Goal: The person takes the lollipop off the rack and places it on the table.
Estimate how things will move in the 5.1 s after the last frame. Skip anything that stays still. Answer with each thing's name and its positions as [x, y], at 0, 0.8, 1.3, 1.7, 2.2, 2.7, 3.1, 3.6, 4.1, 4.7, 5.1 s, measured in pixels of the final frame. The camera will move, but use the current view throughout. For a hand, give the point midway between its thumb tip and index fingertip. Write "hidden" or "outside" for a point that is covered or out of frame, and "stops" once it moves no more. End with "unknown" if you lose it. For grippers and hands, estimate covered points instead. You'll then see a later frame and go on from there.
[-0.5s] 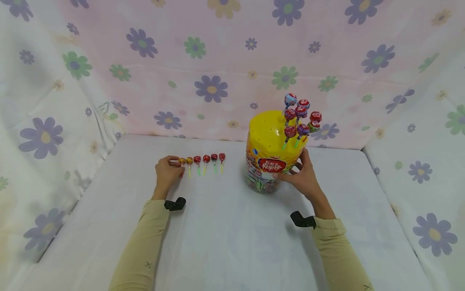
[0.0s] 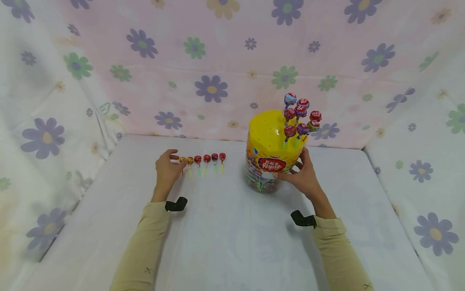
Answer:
red lollipop with green stick: [289, 132] [289, 132] [290, 132] [279, 123] [249, 130] [222, 149] [186, 157] [173, 161] stops
left hand: [178, 156] [258, 137] [283, 136] [273, 127] [244, 134] [216, 151] [182, 159] [168, 164] [169, 163] [170, 157] [193, 143]

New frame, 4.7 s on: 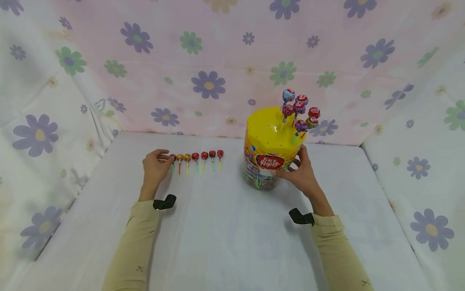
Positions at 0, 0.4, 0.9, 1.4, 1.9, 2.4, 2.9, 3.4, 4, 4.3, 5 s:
red lollipop with yellow stick: [288, 111] [288, 111] [288, 111] [289, 111] [289, 105] [255, 121] [218, 145] [216, 162] [219, 165] stops
left hand: [167, 155] [190, 140] [249, 127] [281, 117] [283, 109] [250, 125] [214, 148] [211, 164] [213, 167] [213, 168] [246, 116]

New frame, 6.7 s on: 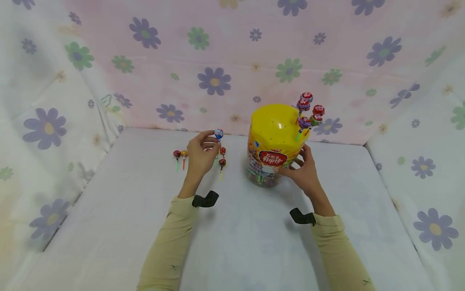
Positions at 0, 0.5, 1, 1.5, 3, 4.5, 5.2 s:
blue lollipop with yellow stick: [219, 134] [212, 159] [212, 164] stops
purple lollipop with green stick: [304, 123] [304, 123] [304, 123] [304, 123] [307, 125] [216, 140] [203, 162]
left hand: [214, 138] [207, 162] [207, 165] [208, 166] [300, 129] [211, 143] [198, 165]

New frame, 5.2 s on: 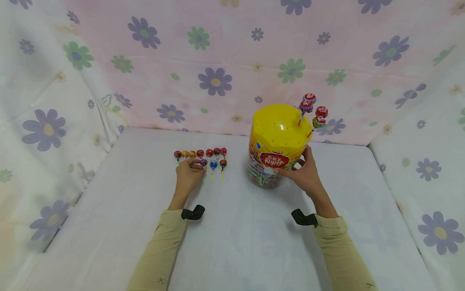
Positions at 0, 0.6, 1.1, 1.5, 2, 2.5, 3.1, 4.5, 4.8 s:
purple lollipop with red stick: [306, 106] [306, 106] [306, 106] [306, 106] [306, 106] [308, 107] [301, 105] [196, 158] [195, 163]
left hand: [199, 166] [199, 167] [200, 156] [229, 134] [282, 120] [303, 109] [297, 107] [193, 159] [191, 164]

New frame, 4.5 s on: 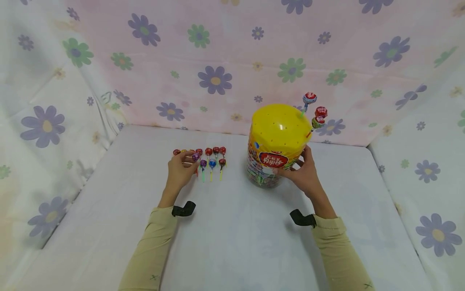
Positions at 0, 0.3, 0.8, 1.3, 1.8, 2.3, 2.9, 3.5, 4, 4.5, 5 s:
blue lollipop with green stick: [310, 99] [310, 99] [310, 99] [310, 99] [310, 99] [310, 99] [310, 98] [311, 92] [265, 101] [207, 133] [187, 161]
left hand: [192, 157] [190, 162] [191, 165] [192, 163] [228, 138] [277, 113] [303, 98] [304, 94] [259, 104] [203, 134] [181, 162]

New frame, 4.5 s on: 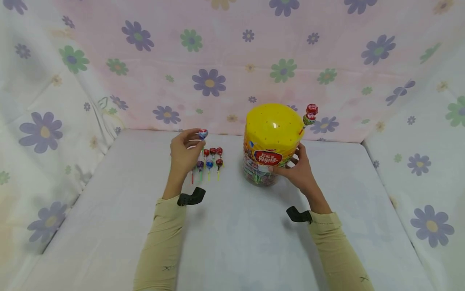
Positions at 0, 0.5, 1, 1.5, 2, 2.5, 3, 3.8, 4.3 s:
blue lollipop with green stick: [203, 134] [184, 163] [184, 166] stops
green lollipop with red stick: [310, 119] [310, 119] [310, 119] [310, 119] [310, 119] [310, 119] [309, 119] [306, 124] [251, 139]
left hand: [199, 136] [178, 163] [178, 167] [180, 162] [248, 147] [295, 126] [305, 123] [299, 126] [246, 141]

